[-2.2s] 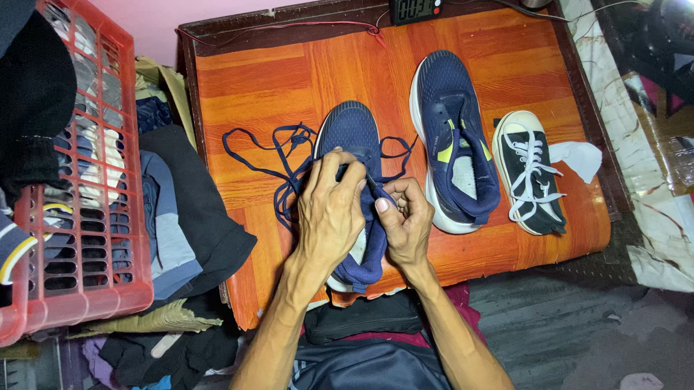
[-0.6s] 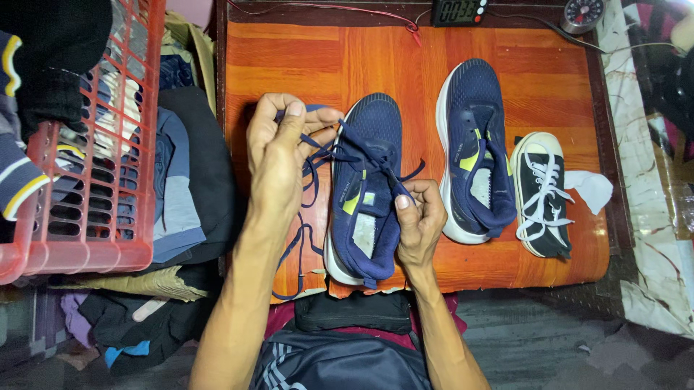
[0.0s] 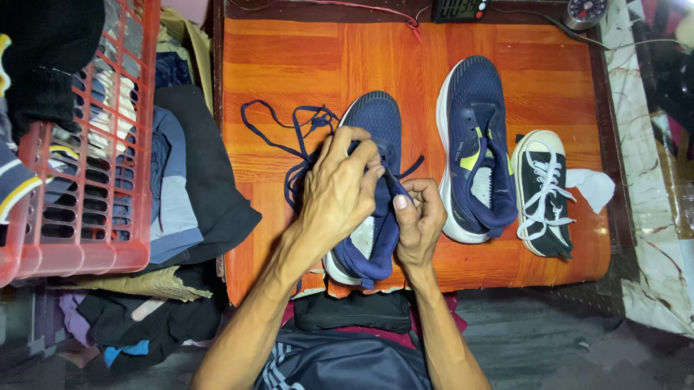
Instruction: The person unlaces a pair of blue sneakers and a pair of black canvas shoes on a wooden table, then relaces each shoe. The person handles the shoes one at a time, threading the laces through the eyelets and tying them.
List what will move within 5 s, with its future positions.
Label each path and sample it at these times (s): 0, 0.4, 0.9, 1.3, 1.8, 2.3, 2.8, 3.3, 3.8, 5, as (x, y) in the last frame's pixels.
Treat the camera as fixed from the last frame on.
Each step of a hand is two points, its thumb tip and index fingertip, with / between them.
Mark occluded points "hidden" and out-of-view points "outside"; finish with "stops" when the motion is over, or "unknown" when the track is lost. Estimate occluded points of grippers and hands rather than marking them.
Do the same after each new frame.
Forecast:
navy blue sneaker: (369, 190) (373, 191) (376, 186) (373, 182) (351, 189) (346, 190) (343, 194) (348, 193) (354, 192) (354, 175)
navy shoelace: (298, 141) (296, 142) (330, 143) (303, 134) (304, 141) (299, 142) (298, 144) (318, 156) (371, 167) (404, 183)
left hand: (378, 170)/(373, 158) (375, 171)/(373, 164) (317, 116)/(297, 88) (351, 187)/(338, 163) (346, 187)/(333, 176) (350, 189)/(340, 177) (350, 186)/(338, 178) (351, 189)/(339, 181) (352, 191)/(344, 178) (346, 58)/(336, 78)
right hand: (399, 196)/(402, 191) (397, 195)/(399, 190) (399, 195)/(400, 191) (391, 194)/(392, 174) (354, 176)/(363, 166) (390, 171)/(398, 191) (376, 180)/(378, 175) (394, 159)/(399, 150) (531, 134)/(509, 157) (298, 242)/(304, 198)

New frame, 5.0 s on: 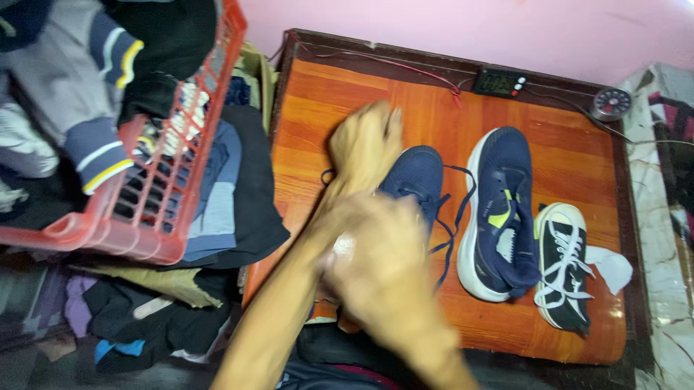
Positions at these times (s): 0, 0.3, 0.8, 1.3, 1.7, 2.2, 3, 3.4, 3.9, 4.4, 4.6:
navy blue sneaker: (403, 206) (403, 206) (395, 225) (402, 227) (396, 235) (410, 249) (425, 245) (420, 233) (414, 214) (411, 126) (403, 123)
navy shoelace: (445, 222) (445, 222) (413, 193) (411, 193) (416, 205) (421, 208) (441, 213) (380, 179) (431, 172) (417, 84) (407, 75)
left hand: (398, 109)/(385, 124) (401, 104)/(392, 113) (401, 207)/(408, 194) (394, 179)/(395, 182) (414, 215)/(414, 193) (382, 161)/(381, 158) (409, 210)/(410, 201) (298, 128)/(297, 132) (406, 194)/(409, 184) (391, 89)/(388, 90) (384, 83)/(380, 83)
right hand: (335, 262)/(348, 222) (313, 296)/(304, 282) (404, 233)/(418, 207) (432, 242)/(435, 223) (429, 242)/(433, 224) (431, 243)/(434, 226) (429, 244)/(435, 225) (433, 242)/(435, 224) (414, 234)/(422, 217) (411, 135)/(424, 123) (407, 122)/(424, 125)

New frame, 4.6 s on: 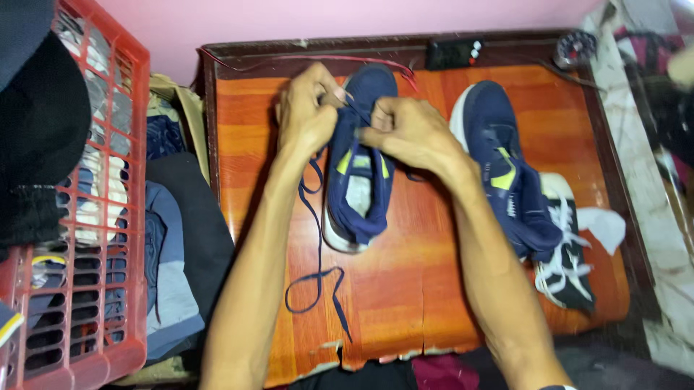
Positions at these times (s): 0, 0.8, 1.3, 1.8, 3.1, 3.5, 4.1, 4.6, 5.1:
navy shoelace: (352, 108) (362, 120) (358, 116) (355, 114) (294, 119) (297, 118) (289, 100) (307, 97) (320, 93)
left hand: (334, 96)/(330, 97) (365, 128)/(357, 111) (357, 141)/(359, 115) (334, 100)/(338, 96) (336, 113)/(347, 97) (259, 58)/(252, 59) (370, 177)/(342, 132) (351, 131)/(334, 129) (348, 122)/(333, 137)
right hand: (369, 138)/(388, 137) (385, 110)/(376, 102) (369, 135)/(373, 118) (368, 134)/(370, 118) (369, 136)/(369, 118) (363, 134)/(366, 122) (364, 134)/(362, 122) (367, 127)/(368, 124) (368, 120)/(374, 118)

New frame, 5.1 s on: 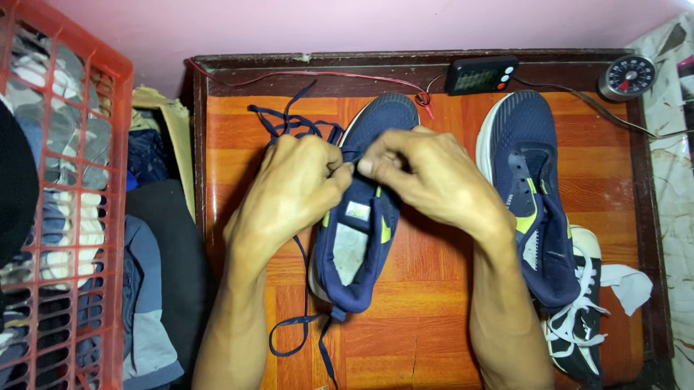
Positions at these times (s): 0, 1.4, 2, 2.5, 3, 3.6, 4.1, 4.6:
navy blue sneaker: (363, 206) (348, 210) (348, 211) (348, 213) (344, 212) (357, 208) stops
navy shoelace: (314, 130) (297, 133) (299, 134) (336, 164) (356, 168) (378, 169) (348, 167) (349, 165)
left hand: (345, 167)/(328, 181) (345, 171)/(324, 172) (345, 170)/(325, 171) (342, 170)/(323, 174) (341, 167)/(323, 169) (342, 168)/(321, 182) (339, 177)/(319, 192) (340, 175)/(327, 191)
right hand: (367, 165)/(375, 160) (363, 171)/(366, 161) (363, 170)/(368, 161) (365, 154)/(372, 146) (382, 158)/(388, 142) (423, 160)/(395, 151) (363, 173)/(364, 168) (366, 177)/(368, 165)

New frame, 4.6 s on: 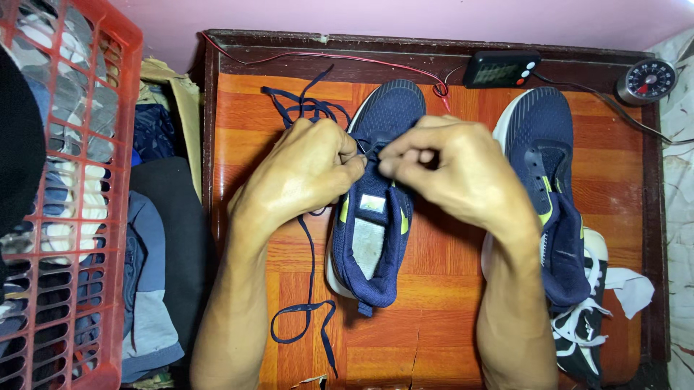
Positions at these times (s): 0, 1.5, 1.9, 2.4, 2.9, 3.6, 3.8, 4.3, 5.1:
navy blue sneaker: (375, 195) (376, 197) (377, 198) (382, 195) (372, 199) (370, 198) (370, 199) (376, 195) (392, 205)
navy blue sneaker: (544, 197) (544, 197) (544, 197) (544, 197) (544, 197) (544, 197) (544, 197) (544, 197) (556, 218)
navy shoelace: (371, 152) (430, 169) (360, 136) (318, 98) (286, 73) (283, 102) (282, 98) (284, 110) (276, 118)
navy shoelace: (312, 265) (312, 265) (312, 265) (312, 265) (312, 265) (312, 265) (312, 265) (310, 256) (353, 381)
left hand: (361, 162)/(345, 178) (371, 132)/(356, 114) (360, 110)/(351, 133) (283, 51)/(266, 33) (359, 88)/(355, 126) (375, 144)/(349, 140) (348, 85)/(354, 104) (321, 169)/(304, 129) (403, 207)/(367, 174)
right hand: (388, 166)/(390, 153) (433, 119)/(442, 102) (386, 188)/(394, 117) (391, 185)/(403, 121) (385, 186)/(397, 119) (381, 186)/(396, 123) (381, 187)/(396, 121) (385, 185)/(399, 122) (574, 231)/(606, 199)

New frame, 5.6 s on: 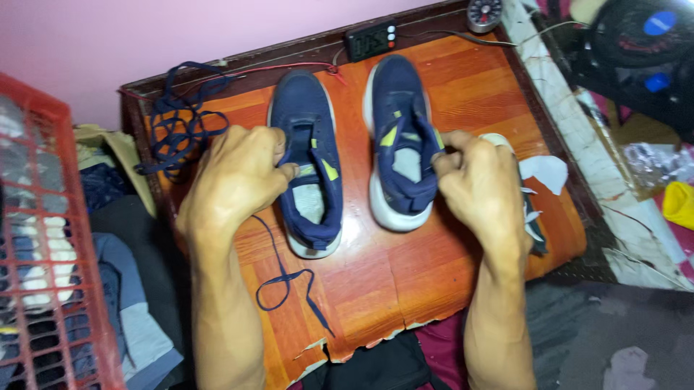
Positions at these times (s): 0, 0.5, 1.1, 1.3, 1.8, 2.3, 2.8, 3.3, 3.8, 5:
navy blue sneaker: (306, 163) (294, 177) (301, 162) (291, 174) (226, 227) (223, 214) stops
navy blue sneaker: (401, 143) (342, 138) (359, 129) (351, 138) (281, 172) stops
small black canvas shoe: (523, 200) (523, 200) (499, 199) (470, 195) (372, 217) (381, 208) (385, 207) (390, 206) (384, 209) (391, 210)
white shoelace: (492, 195) (492, 195) (492, 195) (492, 195) (492, 195) (388, 207) (394, 206) (405, 194) (398, 185) (404, 196)
left hand: (296, 170)/(278, 156) (336, 149)/(312, 123) (405, 203)/(398, 186) (390, 204)/(385, 195) (338, 217)/(334, 202) (380, 216)/(375, 203) (382, 214)/(383, 196) (384, 212)/(384, 199) (381, 215)/(383, 203) (385, 211)/(382, 207)
right hand: (443, 156)/(439, 136) (446, 172)/(448, 156) (479, 223)/(521, 185) (451, 221)/(487, 181) (391, 234)/(385, 210) (397, 223)/(399, 208) (428, 201)/(423, 203) (416, 213)/(411, 198) (397, 198)/(399, 191) (450, 189)/(456, 182)

